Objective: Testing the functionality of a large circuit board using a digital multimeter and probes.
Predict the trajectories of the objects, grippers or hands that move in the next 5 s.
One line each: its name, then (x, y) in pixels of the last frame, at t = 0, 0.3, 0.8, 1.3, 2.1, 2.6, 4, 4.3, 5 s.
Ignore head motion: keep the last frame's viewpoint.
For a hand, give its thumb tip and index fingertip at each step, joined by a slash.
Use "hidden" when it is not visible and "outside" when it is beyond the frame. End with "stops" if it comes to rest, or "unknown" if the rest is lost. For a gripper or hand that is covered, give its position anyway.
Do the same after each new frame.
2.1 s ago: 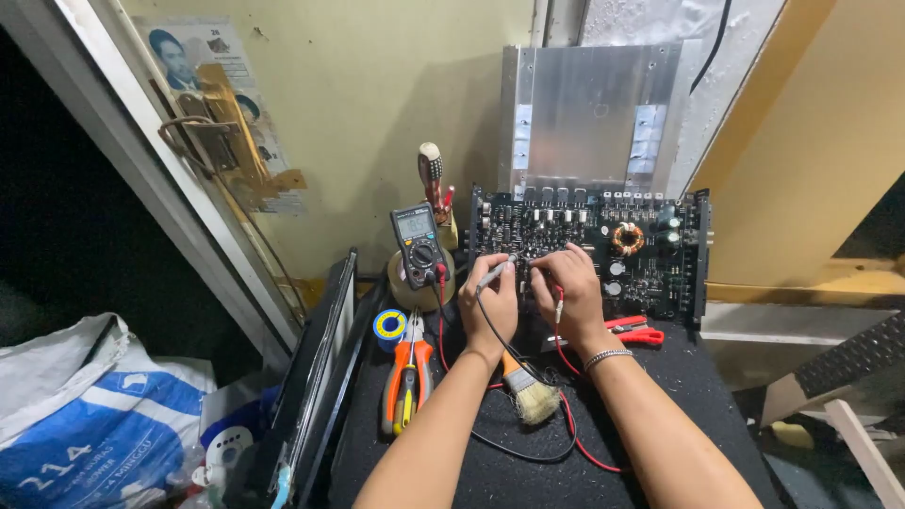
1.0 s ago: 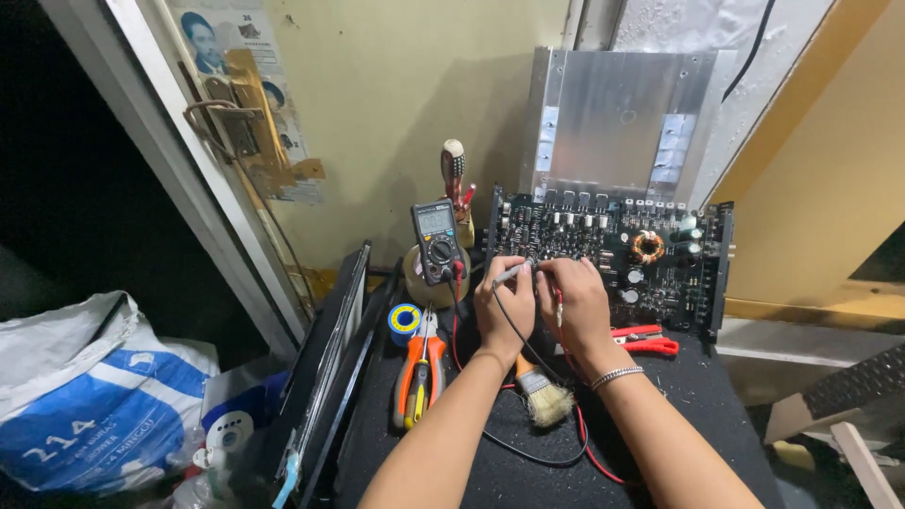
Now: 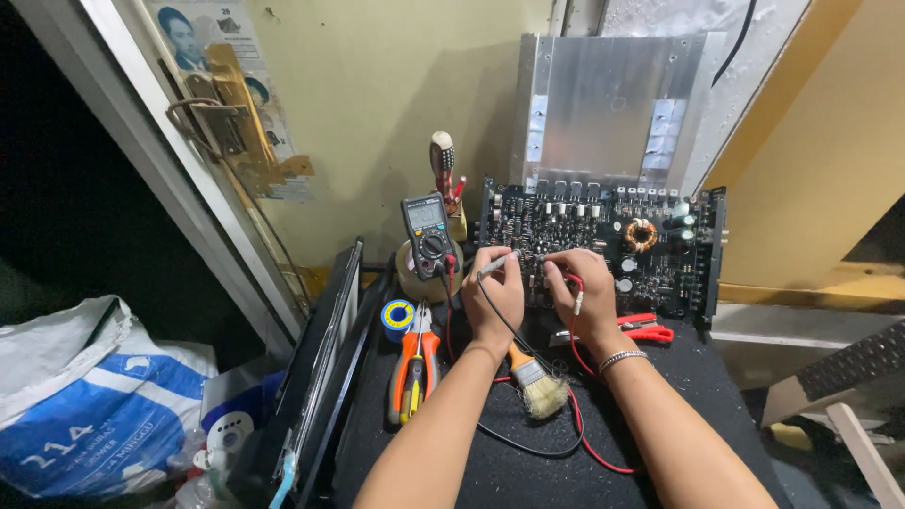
red multimeter probe with red lead: (568, 274) (566, 277) (570, 276) (576, 273) (577, 269) (601, 265) (593, 266) stops
left hand: (511, 256)/(510, 253) (511, 256)/(508, 254) (509, 256)/(507, 254) (506, 257)/(505, 255) (512, 260)/(512, 260) (514, 263)/(514, 266) (526, 265)/(525, 266) stops
right hand: (547, 264)/(543, 260) (541, 268)/(539, 265) (544, 265)/(541, 263) (553, 262)/(548, 260) (557, 255)/(551, 262) (584, 247)/(570, 264) (575, 250)/(566, 264) stops

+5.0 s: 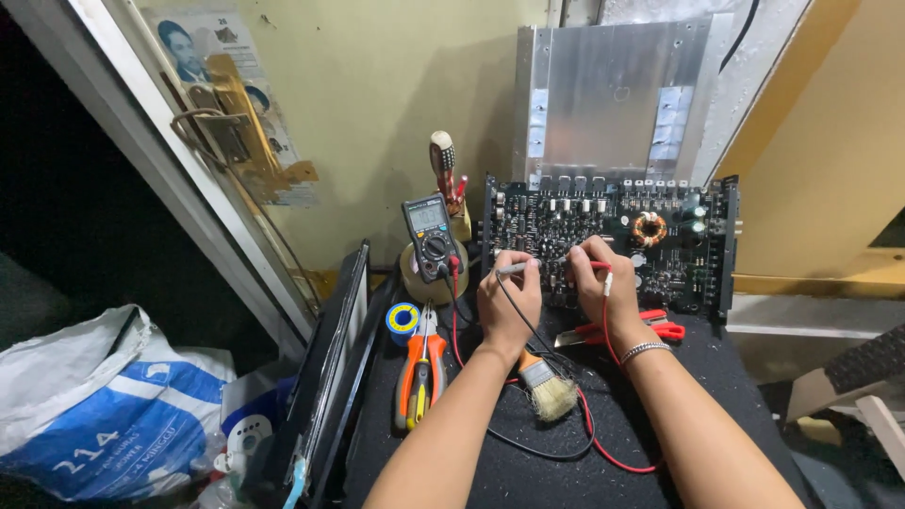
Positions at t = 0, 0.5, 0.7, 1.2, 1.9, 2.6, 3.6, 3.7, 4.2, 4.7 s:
gray multimeter probe with black lead: (515, 267) (512, 266) (511, 266) (514, 267) (517, 277) (531, 279) (531, 280) (530, 273) (532, 280) (532, 280)
red multimeter probe with red lead: (595, 264) (613, 259) (610, 258) (603, 262) (654, 248) (637, 246) (644, 244) (635, 247) (623, 258) (624, 257)
left hand: (530, 261)/(529, 264) (530, 259)/(531, 264) (530, 257)/(531, 260) (531, 255)/(532, 257) (525, 253)/(533, 235) (548, 276)/(539, 244) (545, 270)/(539, 247) stops
right hand: (574, 248)/(569, 265) (594, 238)/(574, 260) (590, 237)/(571, 256) (587, 238)/(569, 259) (639, 229)/(636, 220) (620, 229)/(615, 226) (626, 224)/(623, 223) (619, 228)/(618, 227) (611, 236)/(610, 230) (613, 236)/(610, 232)

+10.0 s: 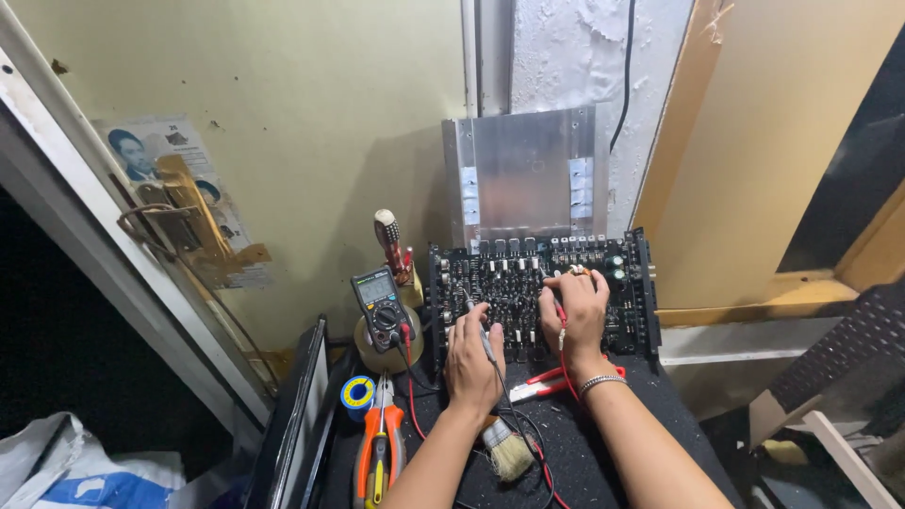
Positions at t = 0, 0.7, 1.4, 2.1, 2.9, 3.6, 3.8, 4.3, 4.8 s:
red multimeter probe with red lead: (559, 305) (552, 310) (558, 306) (561, 307) (552, 300) (563, 294) (554, 285) (547, 284) (547, 292)
right hand: (548, 289)/(546, 287) (543, 290)/(540, 285) (546, 287)/(545, 281) (545, 288)/(546, 287) (541, 285)/(542, 279) (556, 275)/(553, 265) (546, 269)/(542, 264) (543, 263)/(547, 267) (551, 280)/(550, 278)

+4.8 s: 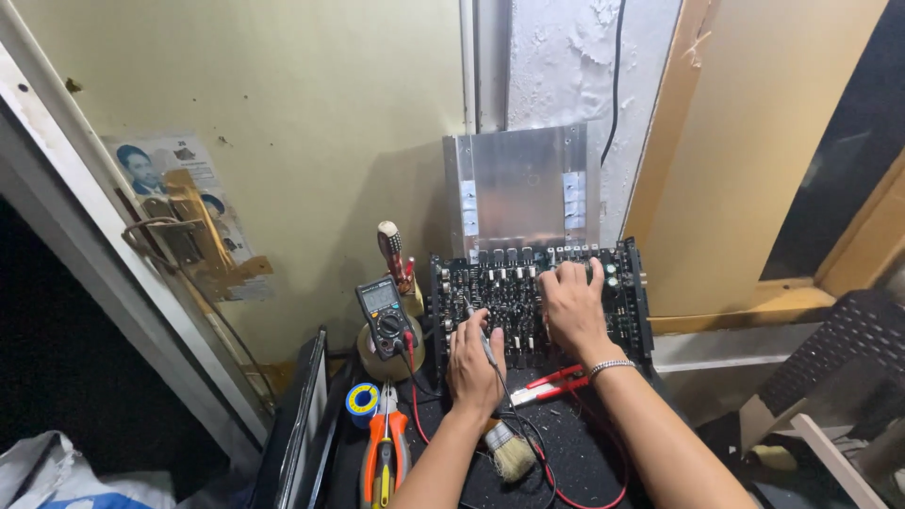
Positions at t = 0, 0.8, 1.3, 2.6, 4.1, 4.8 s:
red multimeter probe with red lead: (544, 300) (568, 313) (567, 313) stops

